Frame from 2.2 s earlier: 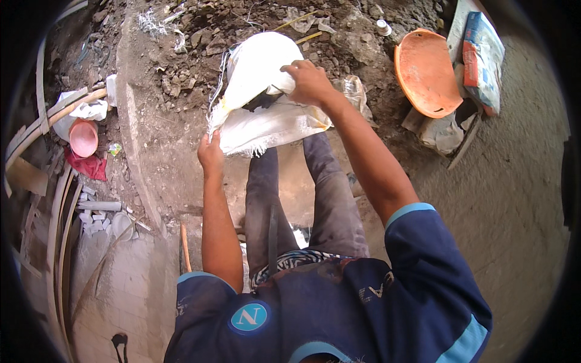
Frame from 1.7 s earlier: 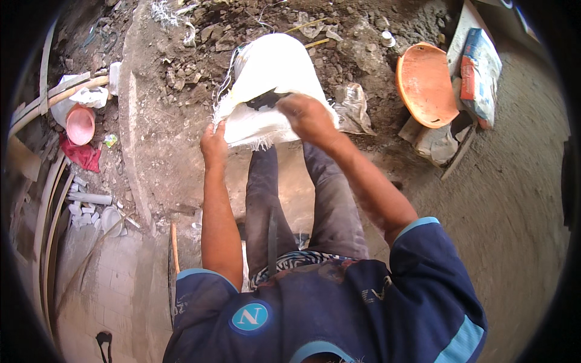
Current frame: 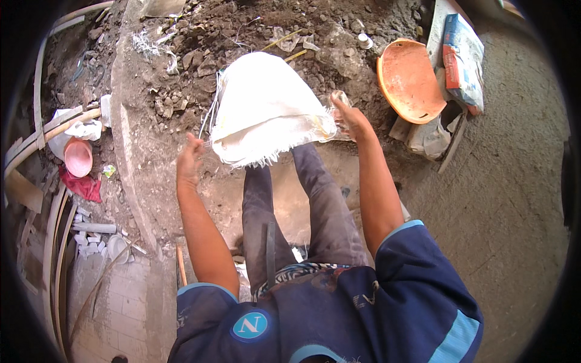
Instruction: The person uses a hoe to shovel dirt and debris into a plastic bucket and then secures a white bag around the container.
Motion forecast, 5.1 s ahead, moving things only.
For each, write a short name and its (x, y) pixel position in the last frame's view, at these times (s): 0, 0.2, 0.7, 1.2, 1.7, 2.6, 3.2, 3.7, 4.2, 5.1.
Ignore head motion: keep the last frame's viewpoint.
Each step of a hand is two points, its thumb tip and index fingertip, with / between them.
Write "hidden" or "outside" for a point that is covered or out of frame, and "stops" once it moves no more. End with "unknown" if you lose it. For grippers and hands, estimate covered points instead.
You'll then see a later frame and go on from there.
white woven sack: (266, 107) (262, 105) (264, 108) (256, 126) (267, 208) (317, 230) (362, 223) (355, 203) (373, 225) (371, 270)
left hand: (193, 135)/(198, 139) (214, 105)/(205, 118) (234, 125)/(231, 134) (223, 140)/(225, 148) (218, 221)/(220, 224) (255, 220)/(249, 226) (342, 216)/(338, 213) (230, 223)/(217, 226) (176, 242)/(172, 240) (123, 238)/(121, 240)
right hand: (332, 98)/(332, 113) (303, 104)/(311, 109) (301, 121)/(311, 130) (303, 141)/(310, 149) (309, 229)/(313, 230) (338, 245)/(335, 246) (344, 252)/(340, 254) (344, 242)/(340, 243) (362, 242)/(361, 242) (342, 243)/(339, 242)

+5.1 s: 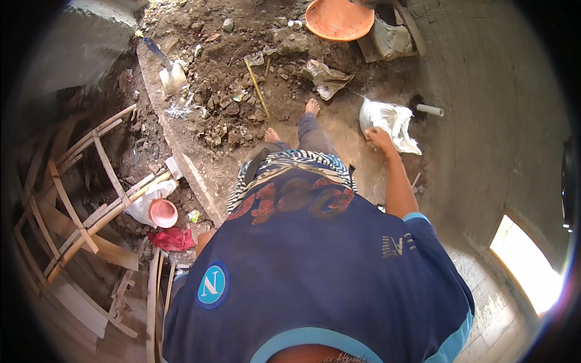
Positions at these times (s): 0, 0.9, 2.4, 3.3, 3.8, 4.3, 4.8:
left hand: (213, 227)/(212, 231) (207, 213)/(207, 216) (202, 166)/(197, 171) (194, 164)/(193, 171) (213, 225)/(211, 228) (205, 188)/(205, 194) (214, 236)/(215, 240)
right hand: (366, 132)/(366, 135) (355, 119)/(355, 120) (359, 170)/(359, 173) (372, 182)/(373, 187) (343, 117)/(345, 117) (368, 178)/(369, 182) (360, 141)/(361, 142)

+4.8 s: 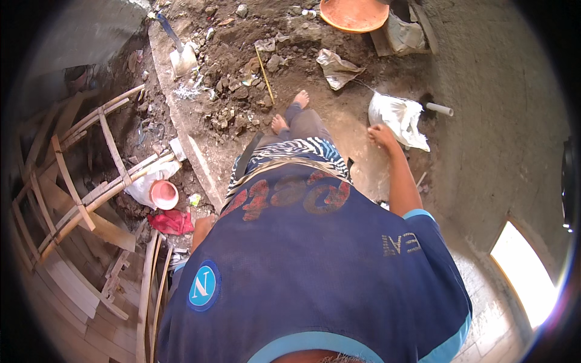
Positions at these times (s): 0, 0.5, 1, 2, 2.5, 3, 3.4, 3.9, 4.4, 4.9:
left hand: (214, 219)/(214, 224) (224, 205)/(223, 209) (220, 191)/(220, 195) (199, 124)/(195, 125) (248, 187)/(253, 194) (275, 165)/(287, 159) (296, 181)/(303, 185) (216, 129)/(230, 118) (257, 148)/(253, 135) (276, 181)/(275, 190)
right hand: (368, 130)/(369, 131) (385, 146)/(386, 149) (377, 163)/(379, 165) (367, 191)/(367, 192) (371, 104)/(371, 105) (391, 87)/(393, 87) (373, 73)/(375, 74) (376, 113)/(379, 115) (366, 136)/(368, 137) (371, 108)/(375, 103)

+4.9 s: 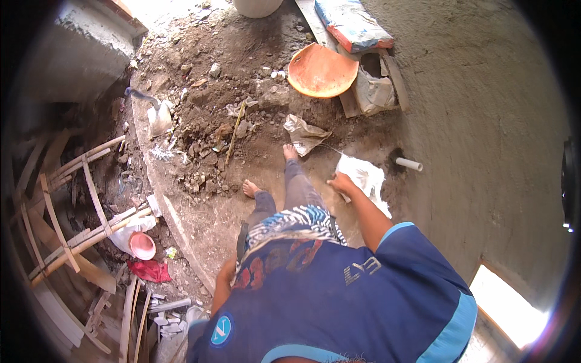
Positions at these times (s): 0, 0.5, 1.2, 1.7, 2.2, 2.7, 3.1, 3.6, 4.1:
orange plastic bucket scoop: (321, 71) (321, 71) (318, 76) (260, 163) (261, 181) (259, 183) (257, 170) (256, 173) (244, 169)
left hand: (238, 253)/(239, 259) (268, 252)/(265, 265) (238, 215)/(233, 219) (244, 193)/(248, 194) (259, 217)/(258, 214) (255, 217)/(252, 213) (257, 208)/(256, 205) (252, 203)/(249, 201) (134, 131)/(124, 139)
right hand: (328, 183)/(334, 175) (326, 107)/(334, 107) (334, 99)/(336, 99) (303, 171)/(303, 171) (296, 183)/(296, 183) (295, 186)/(295, 186) (290, 169)/(291, 172) (287, 168)/(290, 169) (343, 162)/(349, 160)

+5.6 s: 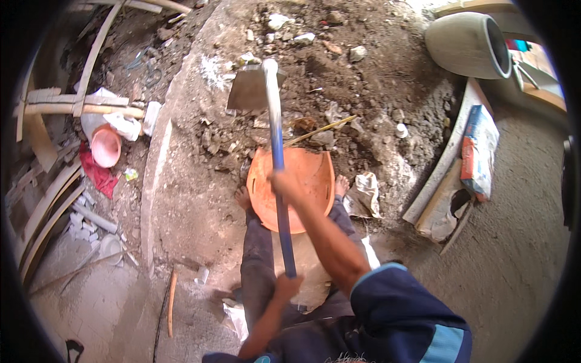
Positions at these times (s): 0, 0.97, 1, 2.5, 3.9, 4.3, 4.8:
blue-handled hoe: (277, 154) (350, 105) (347, 106) (380, 117) (373, 180) (351, 82) (338, 131)
left hand: (303, 276)/(297, 283) (336, 175)/(328, 174) (332, 179)/(323, 179) (360, 189)/(354, 181) (305, 288)/(299, 285) (318, 148)/(315, 145) (309, 232)/(304, 226)
right hand: (269, 176)/(273, 179) (352, 91)/(362, 89) (346, 93)/(359, 91) (373, 109)/(386, 108) (326, 204)/(341, 193) (354, 69)/(357, 72) (315, 132)/(328, 128)

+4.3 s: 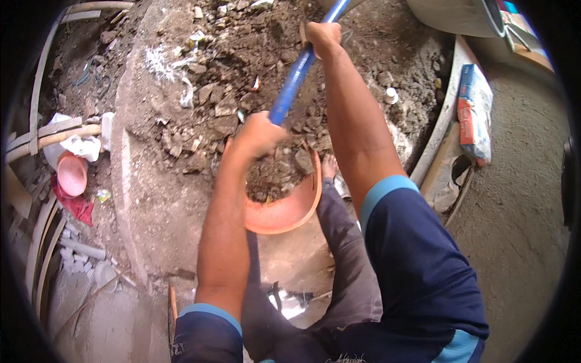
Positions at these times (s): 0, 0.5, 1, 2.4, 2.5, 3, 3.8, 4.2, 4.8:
blue-handled hoe: (313, 45) (291, 110) (297, 209) (286, 74) (267, 47) (241, 64) (290, 166) (272, 39) (293, 148)
left hand: (284, 136)/(280, 132) (294, 241)/(286, 236) (294, 335)/(286, 332) (303, 210)/(299, 209) (291, 151)/(289, 155) (287, 160)/(286, 159) (323, 303)/(319, 302) (303, 124)/(301, 127) (306, 280)/(299, 275)
right hand: (314, 30)/(319, 34) (279, 115)/(294, 106) (284, 242)/(294, 225) (277, 118)/(290, 97) (258, 56)/(273, 40) (233, 54)/(246, 40) (292, 217)/(301, 196) (260, 20)/(274, 9) (286, 179)/(295, 166)

